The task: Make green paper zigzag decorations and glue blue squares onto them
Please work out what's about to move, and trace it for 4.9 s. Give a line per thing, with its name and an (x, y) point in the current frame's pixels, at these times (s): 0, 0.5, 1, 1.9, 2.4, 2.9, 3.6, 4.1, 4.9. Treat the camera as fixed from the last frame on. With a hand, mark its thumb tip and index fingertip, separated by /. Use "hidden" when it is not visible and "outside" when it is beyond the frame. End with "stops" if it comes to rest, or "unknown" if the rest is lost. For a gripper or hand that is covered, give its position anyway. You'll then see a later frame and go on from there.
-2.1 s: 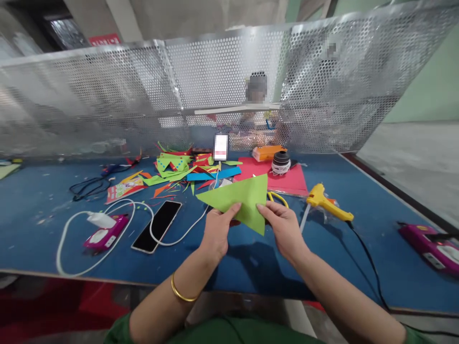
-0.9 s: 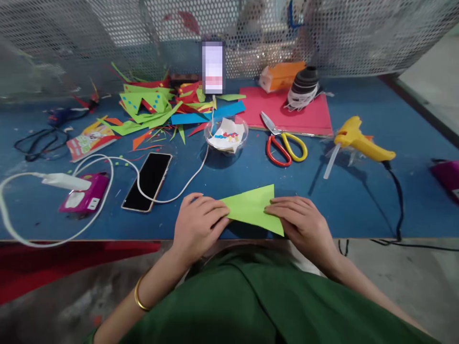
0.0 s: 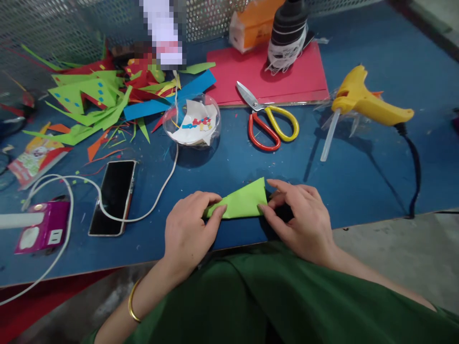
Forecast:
green paper triangle: (242, 201) (252, 196) (250, 193) (252, 192) (252, 193) (250, 196) (239, 199) (238, 206) (229, 179)
left hand: (223, 204)/(221, 205) (240, 202)/(249, 192) (262, 224)/(262, 195) (264, 226)/(259, 193) (267, 231)/(260, 196) (269, 238)/(260, 196) (267, 245)/(262, 211) (206, 239)/(205, 218) (106, 113)/(154, 133)
right hand: (265, 203)/(266, 184) (268, 199)/(271, 181) (270, 196)/(271, 182) (269, 198)/(272, 183) (275, 225)/(270, 202) (276, 228)/(270, 207) (273, 234)/(265, 211) (269, 229)/(261, 214) (238, 175)/(243, 177)

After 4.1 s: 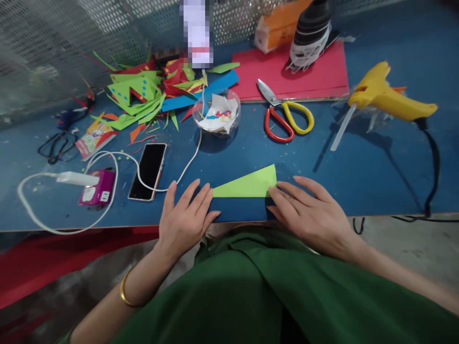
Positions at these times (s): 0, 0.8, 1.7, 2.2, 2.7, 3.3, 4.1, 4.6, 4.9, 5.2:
green paper triangle: (248, 184) (243, 150) (251, 124) (231, 118) (212, 111) (207, 123) (160, 85) (164, 99) (193, 103) (196, 105)
red and yellow scissors: (283, 112) (283, 112) (283, 112) (283, 112) (283, 112) (272, 113) (269, 84) (270, 125) (270, 132) (269, 128)
left hand: (217, 210)/(218, 191) (166, 91)/(190, 110) (206, 116)/(204, 123) (207, 119)/(210, 124) (190, 102)/(197, 102) (215, 130)/(216, 131) (174, 86)/(169, 98) (174, 97)/(174, 102) (205, 108)/(202, 108) (209, 109)/(207, 109)
right hand: (274, 205)/(268, 192) (250, 143)/(254, 151) (275, 102)/(281, 105) (257, 114)/(265, 114) (235, 131)/(249, 142) (280, 129)/(278, 116) (248, 112)/(262, 82) (259, 145)/(254, 114) (255, 149)/(250, 120) (254, 147)/(249, 122)

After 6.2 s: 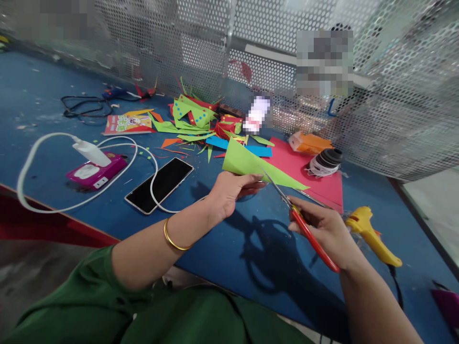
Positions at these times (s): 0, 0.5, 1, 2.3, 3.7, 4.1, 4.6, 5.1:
green paper triangle: (250, 164) (250, 163) (249, 160) (250, 159) (250, 165) (250, 165) (255, 175) (258, 173)
thin green paper offcut: hidden hidden hidden (292, 178) (294, 177) (290, 175) (270, 154) (266, 162)
left hand: (263, 176)/(261, 175) (262, 174)/(261, 174) (262, 174)/(259, 173) (257, 167)/(252, 163) (261, 162)/(254, 160) (260, 164)/(254, 161) (262, 172)/(258, 170) (263, 166)/(257, 164)

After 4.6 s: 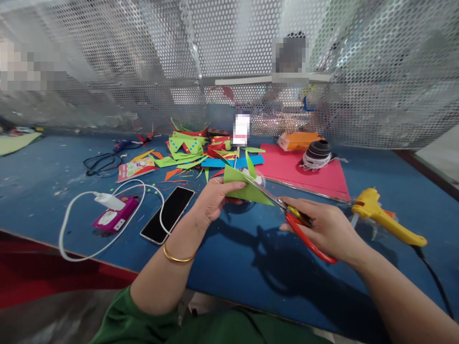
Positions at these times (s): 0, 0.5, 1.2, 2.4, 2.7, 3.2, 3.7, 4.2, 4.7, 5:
green paper triangle: (243, 187) (245, 185) (247, 189) (252, 195) (252, 195) (253, 194) (247, 187) (256, 196) (327, 170) (331, 169)
red and yellow scissors: (292, 217) (294, 215) (292, 213) (292, 216) (292, 216) (304, 200) (308, 192) (311, 209) stops
thin green paper offcut: (251, 166) (250, 174) (249, 174) (255, 177) (256, 177) (272, 177) (272, 177) (272, 177) (282, 207) (289, 203)
left hand: (248, 184)/(246, 182) (246, 178)/(244, 177) (246, 177)/(245, 177) (253, 183)/(251, 183) (254, 183)/(252, 183) (251, 181)/(249, 181) (242, 175)/(242, 176) (254, 184)/(253, 183) (272, 214)/(274, 200) (272, 200)/(276, 203)
right hand: (279, 222)/(277, 201) (281, 218)/(278, 201) (280, 220)/(280, 197) (280, 219)/(278, 201) (279, 218)/(278, 204) (290, 203)/(288, 196) (307, 193)/(314, 192) (294, 190)/(290, 192) (334, 179)/(330, 181) (340, 180)/(334, 182)

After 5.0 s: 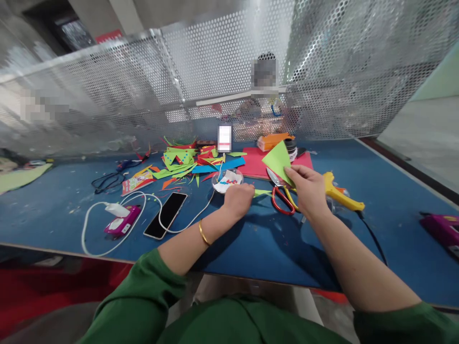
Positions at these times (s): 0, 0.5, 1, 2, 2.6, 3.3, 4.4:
green paper triangle: (278, 161) (282, 160) (265, 171) (244, 189) (246, 199) (246, 191) (238, 190)
thin green paper offcut: (261, 193) (173, 153) hidden hidden hidden hidden hidden
left hand: (248, 192)/(252, 195) (183, 158)/(183, 159) (239, 171)/(238, 172) (231, 182)/(237, 188) (242, 196)/(239, 202) (240, 203)/(241, 195) (232, 193)/(230, 196)
right hand: (283, 168)/(284, 170) (284, 167)/(285, 169) (269, 177)/(271, 177) (258, 192)/(256, 191) (251, 199)/(258, 206) (253, 194)/(260, 202) (246, 203)/(250, 208)

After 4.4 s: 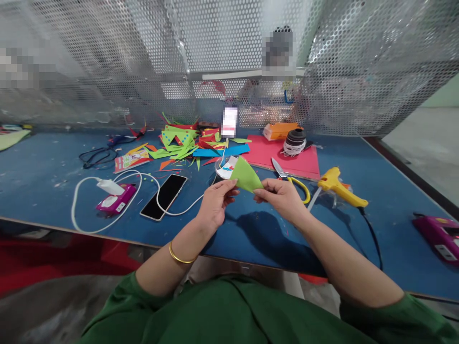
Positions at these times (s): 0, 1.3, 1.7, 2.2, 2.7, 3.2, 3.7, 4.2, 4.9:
green paper triangle: (245, 176) (233, 191) (221, 177) (219, 174) (216, 175) (217, 176) stops
red and yellow scissors: (288, 180) (288, 180) (281, 181) (264, 178) (262, 192) (259, 194) stops
left hand: (239, 179)/(235, 182) (244, 194)/(241, 194) (230, 182)/(228, 180) (230, 180)/(230, 176) (229, 179)/(228, 177) (231, 181)/(230, 178) (231, 182)/(230, 179) (232, 182)/(230, 180) (226, 174)/(226, 174)
right hand: (253, 190)/(256, 196) (256, 190)/(256, 194) (285, 192)/(287, 184) (260, 189)/(262, 169) (257, 212)/(258, 187) (255, 212)/(254, 189) (255, 213)/(253, 190) (255, 209)/(253, 191) (256, 205)/(255, 192)

